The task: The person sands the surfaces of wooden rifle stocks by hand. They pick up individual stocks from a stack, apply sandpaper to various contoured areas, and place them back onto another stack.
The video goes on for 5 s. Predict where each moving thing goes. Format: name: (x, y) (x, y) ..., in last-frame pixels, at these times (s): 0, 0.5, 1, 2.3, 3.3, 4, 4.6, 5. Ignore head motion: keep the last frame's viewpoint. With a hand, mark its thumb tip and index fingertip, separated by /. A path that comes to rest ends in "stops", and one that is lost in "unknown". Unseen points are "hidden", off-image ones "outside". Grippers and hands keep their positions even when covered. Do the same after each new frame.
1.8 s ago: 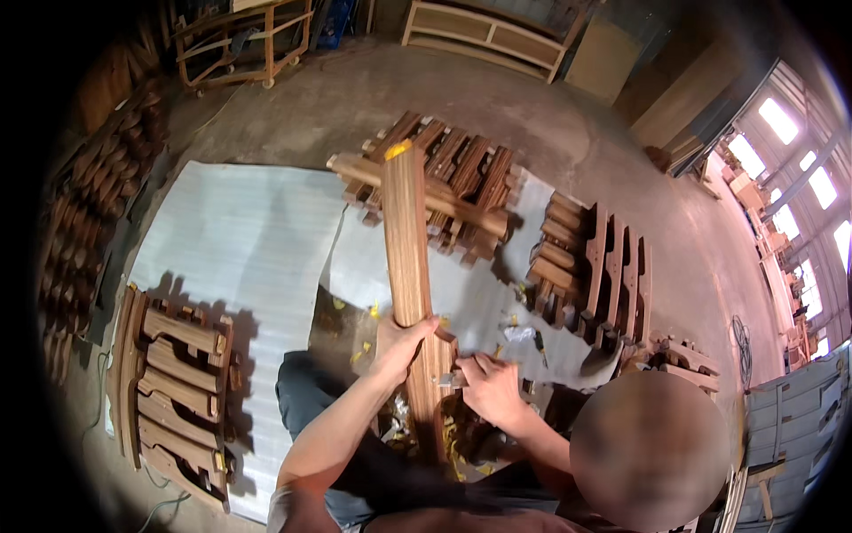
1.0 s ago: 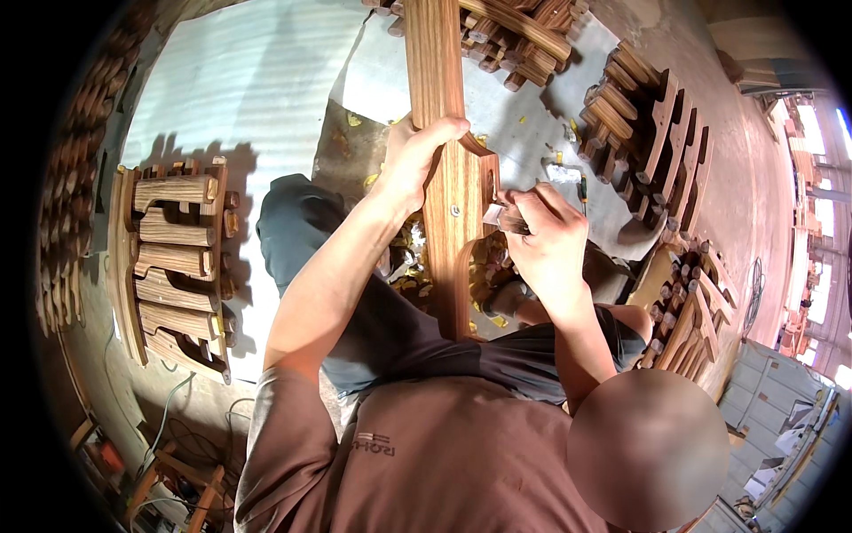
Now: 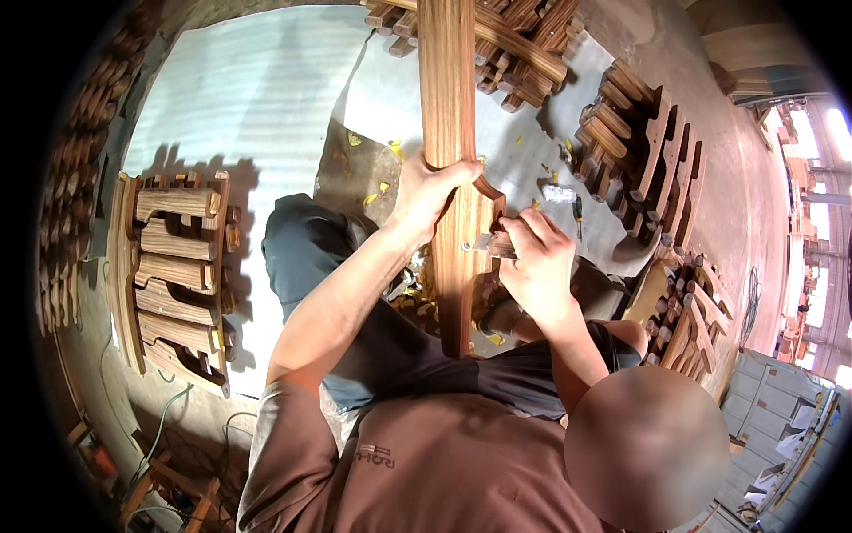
contoured wooden stock: (461, 220) (452, 209) (455, 218) (452, 138) (372, 198) (372, 203) (367, 203) (359, 202)
small metal scraper blade: (493, 244) (586, 257) (493, 246) (631, 229) (528, 220) (569, 269) (556, 273) (547, 275)
yellow masking tape: hidden hidden hidden (566, 147) (497, 213) (495, 239) (492, 242) (484, 237)
left hand: (478, 166)/(470, 156) (460, 152)/(454, 142) (468, 158)/(462, 147) (452, 156)/(454, 105) (444, 215)/(476, 175) (430, 240)/(460, 199) (433, 246)/(459, 206) (420, 241)/(451, 201)
right hand: (507, 238)/(506, 224) (547, 239)/(553, 234) (505, 233)/(499, 219) (602, 219)/(622, 194) (507, 218)/(513, 217) (552, 280)/(559, 268) (522, 259)/(519, 250) (535, 287)/(549, 260)

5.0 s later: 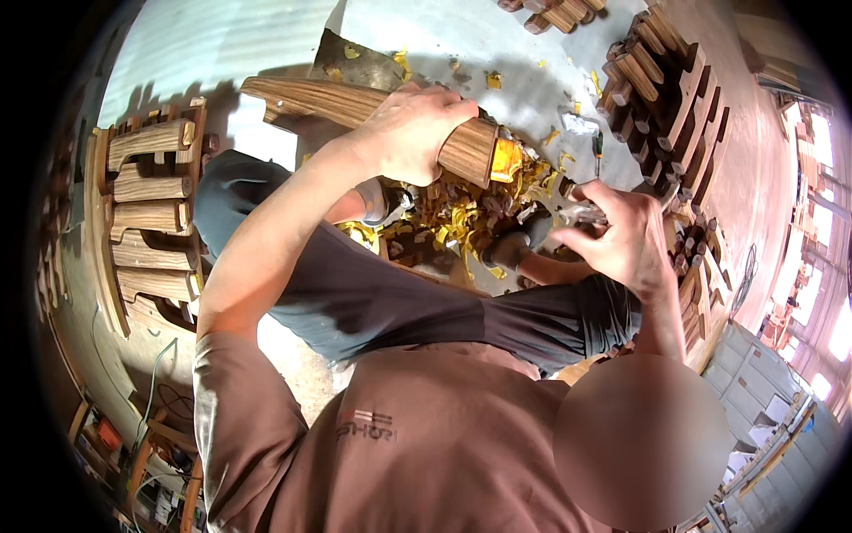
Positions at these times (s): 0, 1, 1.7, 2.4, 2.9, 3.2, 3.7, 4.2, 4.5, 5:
contoured wooden stock: (357, 112) (348, 122) (352, 114) (354, 68) (274, 6) (410, 66) (481, 86) (520, 37) (656, 68) (718, 323)
small metal scraper blade: (580, 213) (517, 232) (540, 133) (573, 213) (518, 199) (545, 196) (537, 215) (536, 194) (612, 201) hidden
yellow masking tape: (506, 160) (488, 193) (498, 181) (543, 175) hidden hidden hidden hidden hidden hidden
left hand: (429, 159)/(470, 114) (409, 183)/(457, 145) (417, 168)/(464, 126) (442, 89)/(466, 35) unknown
right hand: (565, 225)/(585, 196) (523, 197)/(506, 185) (512, 151)/(509, 149) (545, 206)/(547, 197) (520, 206)/(522, 200) (534, 197)/(563, 175) (520, 224)/(546, 196) (516, 200)/(543, 176) (591, 198)/(616, 179) (680, 313)/(673, 316)

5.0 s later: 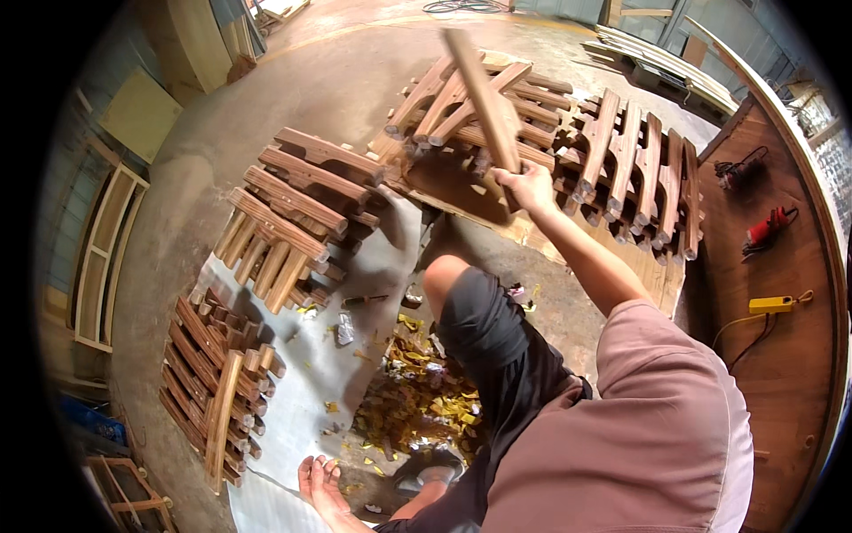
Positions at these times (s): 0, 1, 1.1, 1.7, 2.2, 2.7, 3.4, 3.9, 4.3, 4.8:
contoured wooden stock: (487, 107) (457, 72) (449, 72) (464, 91) (453, 215) stops
left hand: (314, 464)/(309, 459) (318, 458)/(312, 454) (325, 467)/(317, 457) (322, 449)/(315, 447) (314, 472)/(307, 470) outside outside outside outside outside
right hand: (491, 173)/(502, 169) (490, 139)/(506, 138) (483, 146)/(496, 141) (461, 158)/(491, 152) (447, 164)/(461, 161) (349, 209)/(354, 220) (385, 308)/(391, 303) (418, 301)/(423, 292) (409, 333)/(412, 323) (322, 434)/(316, 431)

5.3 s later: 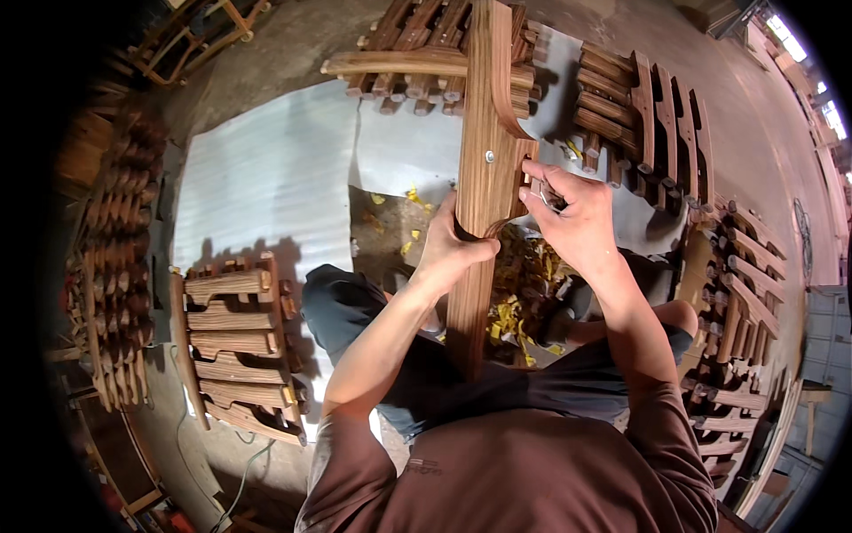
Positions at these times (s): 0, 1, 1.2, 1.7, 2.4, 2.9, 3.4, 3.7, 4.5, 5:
contoured wooden stock: (487, 180) (436, 183) (421, 186) (381, 173) (387, 220) (407, 220) (398, 219) (397, 215) (402, 223) (396, 218)
small metal scraper blade: (549, 195) (594, 194) (542, 211) (559, 241) (571, 295) (552, 285) (551, 276) (551, 285) (519, 321) (525, 286)
brown-stained tape wrapping: hidden hidden hidden hidden (512, 307) (509, 285) (508, 297) (511, 297) (482, 294) (488, 284)
left hand: (495, 241)/(481, 193) (478, 242)/(465, 202) (460, 239)/(468, 204) (453, 199)/(416, 177) (353, 171)/(367, 167) (375, 175)/(377, 173) (371, 176)/(368, 170) (366, 175)/(373, 168) (406, 184)/(425, 177) (396, 180)/(401, 174)
right hand: (529, 190)/(528, 161) (553, 188)/(563, 174) (510, 218)/(522, 204) (535, 242)/(537, 245) (535, 299)/(535, 278) (514, 291)/(518, 274) (518, 282)/(517, 284) (514, 289)/(514, 290) (489, 306)/(485, 294) (494, 285)/(497, 278)

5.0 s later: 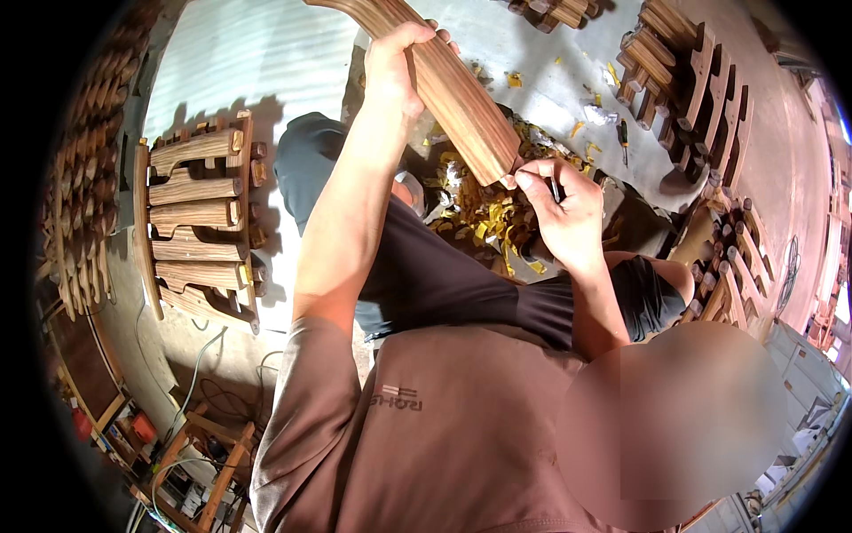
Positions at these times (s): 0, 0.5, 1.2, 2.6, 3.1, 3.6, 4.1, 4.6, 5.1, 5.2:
contoured wooden stock: (429, 60) (434, 66) (404, 52) (401, 41) (418, 48) (389, 40) (379, 41) (404, 44) (394, 44) (362, 56)
small metal scraper blade: (554, 188) (544, 195) (582, 200) (559, 163) (577, 173) (574, 163) (571, 154) (567, 154) (543, 173) (504, 163)
brown-stained tape wrapping: (510, 173) (510, 186) (508, 149) (517, 139) (530, 139) (515, 65) (516, 108) (529, 113) (507, 126) (472, 124)
left hand: (427, 31)/(433, 29) (435, 35)/(434, 31) (387, 15)/(405, 6) (387, 16)/(405, 4) (422, 26)/(438, 27) (382, 15)/(391, 14) (385, 20)/(396, 19) (402, 20)/(414, 22) (412, 38)/(431, 40) (387, 44)/(406, 45)
right hand: (517, 176)/(524, 169) (521, 186)/(524, 183) (543, 192)/(542, 182) (521, 160)/(516, 173) (531, 165)/(532, 171) (421, 256)/(428, 250) (537, 138)/(519, 147) (517, 135)/(515, 146) (509, 165)/(517, 173) (489, 152)/(488, 151)

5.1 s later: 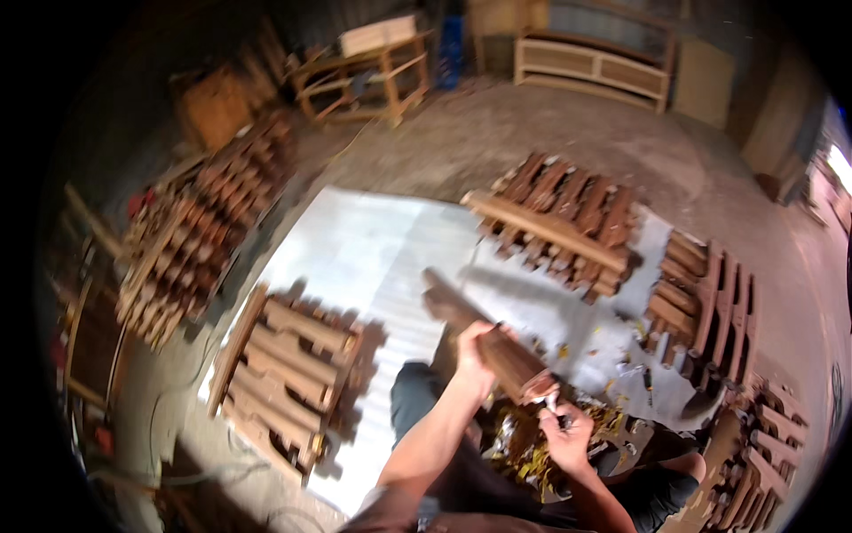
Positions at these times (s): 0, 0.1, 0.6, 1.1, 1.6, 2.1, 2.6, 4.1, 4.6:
contoured wooden stock: (477, 330) (455, 333) (471, 325) (469, 317) (471, 323) (477, 336) (485, 337) (465, 286) (506, 269)
small metal scraper blade: (563, 421) (539, 417) (551, 426) (563, 435) (575, 443) (561, 438) (544, 430) (608, 424) (558, 422)
brown-stained tape wrapping: (542, 392) (520, 391) (521, 410) (521, 404) (523, 402) (527, 416) (527, 402) hidden hidden
left hand: (488, 329)/(499, 330) (472, 330)/(483, 331) (489, 333)/(497, 335) (486, 328)/(491, 330) (487, 329)/(493, 331) (491, 338)/(497, 342) (496, 325)/(503, 330) (497, 328)/(502, 312) (524, 343)/(487, 306)
right hand: (541, 417)/(546, 422) (529, 410)/(529, 409) (589, 392)/(585, 392) (551, 457)/(550, 460) (548, 444)/(556, 427) (534, 424)/(537, 411) (546, 408)/(540, 402) (590, 412)/(582, 405) (541, 412)/(540, 404)

